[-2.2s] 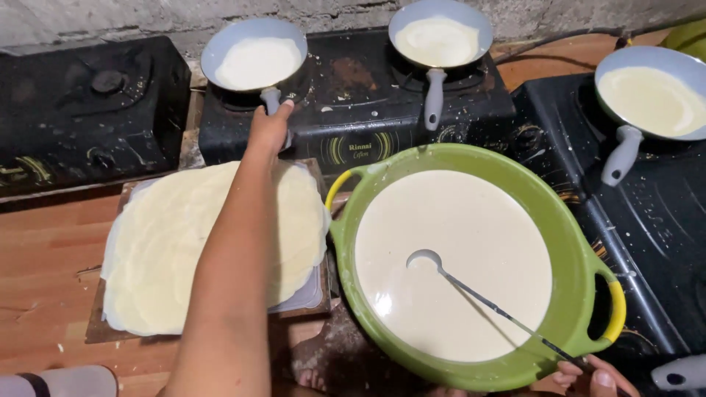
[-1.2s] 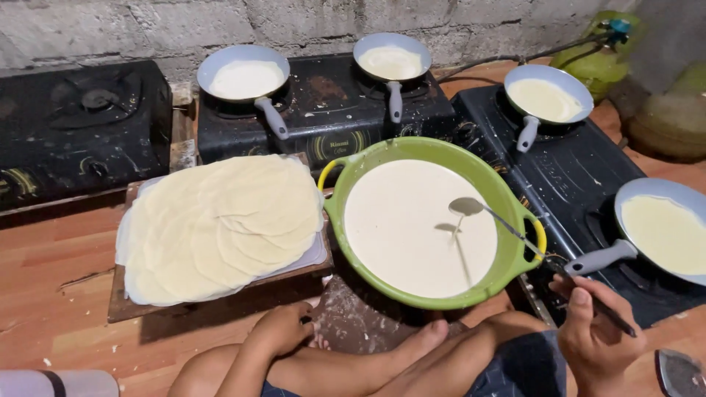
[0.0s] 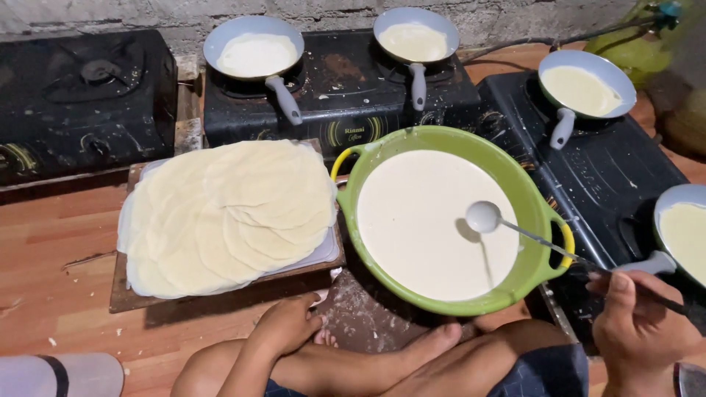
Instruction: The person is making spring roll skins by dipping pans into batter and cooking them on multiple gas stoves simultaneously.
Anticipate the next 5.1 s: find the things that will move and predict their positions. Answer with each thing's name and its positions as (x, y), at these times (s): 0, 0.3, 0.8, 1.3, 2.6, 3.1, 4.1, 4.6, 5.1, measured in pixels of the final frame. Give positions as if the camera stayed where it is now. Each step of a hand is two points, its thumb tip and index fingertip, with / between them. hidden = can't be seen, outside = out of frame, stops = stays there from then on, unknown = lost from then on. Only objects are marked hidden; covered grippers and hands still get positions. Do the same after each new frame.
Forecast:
long-handled metal ladle: (552, 247) (471, 228) (442, 216) (448, 221) (436, 150) (473, 195) (428, 157) (431, 143) (394, 155)
right hand: (620, 269)/(612, 276) (523, 235)/(521, 237) (486, 219)/(488, 221) (493, 222)/(495, 225) (458, 176)/(460, 176) (519, 203)/(517, 204) (469, 134)/(467, 141) (469, 138)/(471, 141) (421, 195)/(415, 187)

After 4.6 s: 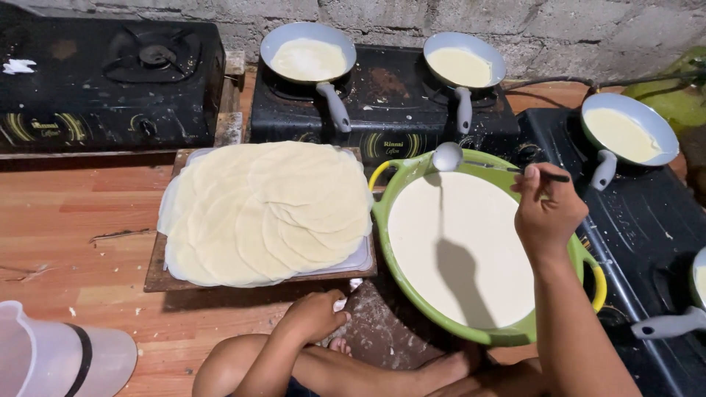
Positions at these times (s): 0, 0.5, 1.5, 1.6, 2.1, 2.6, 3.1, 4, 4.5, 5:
long-handled metal ladle: (491, 167) (454, 173) (455, 183) (454, 183) (456, 185) (521, 258) (474, 304) (516, 278) (517, 279) (506, 267)
right hand: (532, 167)/(533, 170) (476, 214)/(473, 206) (474, 228)/(471, 221) (474, 230)/(471, 221) (478, 232)/(475, 224) (560, 265)/(560, 266) (492, 321)/(488, 317) (516, 286)/(514, 292) (519, 286)/(512, 292) (508, 277)/(506, 284)

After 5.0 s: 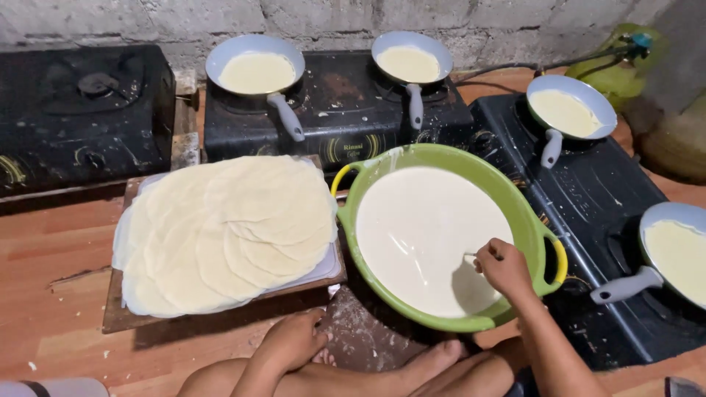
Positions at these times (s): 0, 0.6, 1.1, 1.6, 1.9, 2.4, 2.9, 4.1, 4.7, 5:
long-handled metal ladle: (477, 255) (450, 262) (442, 261) (433, 263) (470, 248) (455, 243) (456, 245) (448, 245) (439, 269) (487, 258)
right hand: (479, 264)/(479, 271) (464, 268)/(459, 272) (455, 264)/(450, 269) (446, 265)/(442, 269) (470, 257)/(464, 261) (455, 255)/(451, 258) (459, 254)/(454, 256) (458, 256)/(453, 260) (457, 269)/(452, 273) (489, 267)/(484, 268)

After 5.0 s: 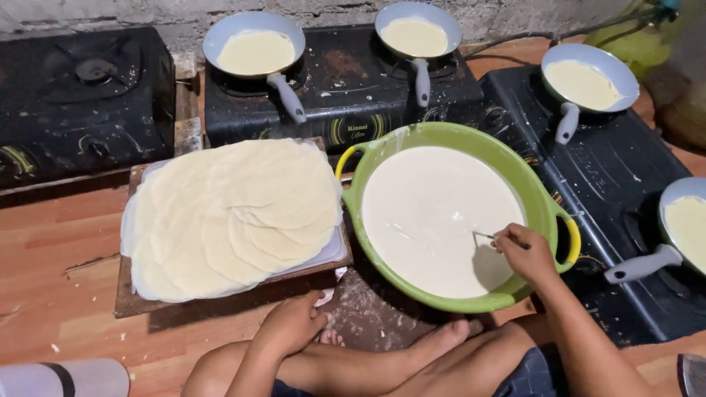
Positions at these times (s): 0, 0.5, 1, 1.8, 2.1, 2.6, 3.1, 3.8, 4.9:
long-handled metal ladle: (492, 237) (490, 229) (479, 240) (437, 252) (495, 226) (474, 266) (463, 279) (481, 233) (464, 217)
right hand: (494, 246)/(489, 247) (493, 240)/(489, 240) (480, 247)/(479, 248) (456, 252)/(451, 255) (498, 235)/(494, 236) (480, 273)/(482, 275) (470, 278)/(467, 279) (482, 246)/(479, 247) (469, 225)/(464, 229)

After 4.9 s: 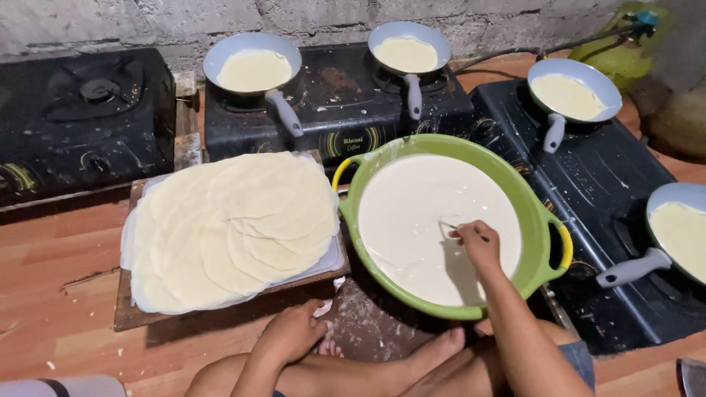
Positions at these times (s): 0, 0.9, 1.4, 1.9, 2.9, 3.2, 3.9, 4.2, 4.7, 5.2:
long-handled metal ladle: (457, 228) (476, 239) (507, 283) (527, 280) (489, 265) (525, 261) (478, 271) (470, 302) (459, 315) (459, 315)
grey frying pan: (680, 232) (680, 232) (680, 232) (680, 232) (680, 232) (680, 232) (680, 232) (680, 232) (680, 232) (662, 251)
left hand: (320, 326)/(319, 308) (317, 333)/(316, 314) (319, 333)/(321, 316) (323, 329)/(319, 311) (324, 330)/(320, 312) (325, 330)/(321, 311) (325, 330)/(321, 311) (324, 329)/(319, 311) (324, 328)/(319, 311) (319, 338)/(315, 323)
right hand: (462, 237)/(457, 240) (477, 247)/(474, 251) (538, 304)/(529, 302) (542, 324)/(541, 307) (530, 321)/(523, 308) (532, 314)/(533, 302) (499, 322)/(497, 311) (476, 315)/(479, 313) (514, 334)/(505, 301) (631, 283)/(635, 282)

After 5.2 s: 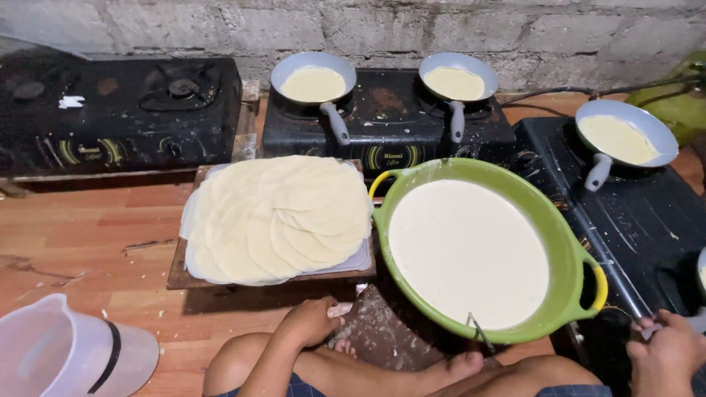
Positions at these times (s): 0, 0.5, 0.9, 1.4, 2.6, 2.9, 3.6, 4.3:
grey frying pan: (700, 281) (484, 179) (191, 152) (227, 113) outside (668, 213) (668, 213) hidden
grey frying pan: (625, 133) (625, 133) (625, 133) (625, 133) (625, 133) (625, 133) (496, 89) (192, 67)
left hand: (335, 324)/(332, 310) (333, 321)/(331, 307) (332, 312)/(324, 309) (331, 323)/(322, 322) (338, 314)/(334, 302) (339, 309)/(335, 300) (340, 305)/(337, 296) (330, 315)/(321, 313)
right hand: (667, 315)/(671, 315) (546, 336)/(535, 299) (362, 248)/(345, 230) (371, 237)/(369, 193) outside (615, 193)/(634, 182) (533, 189)/(530, 184) (314, 210)/(314, 180)

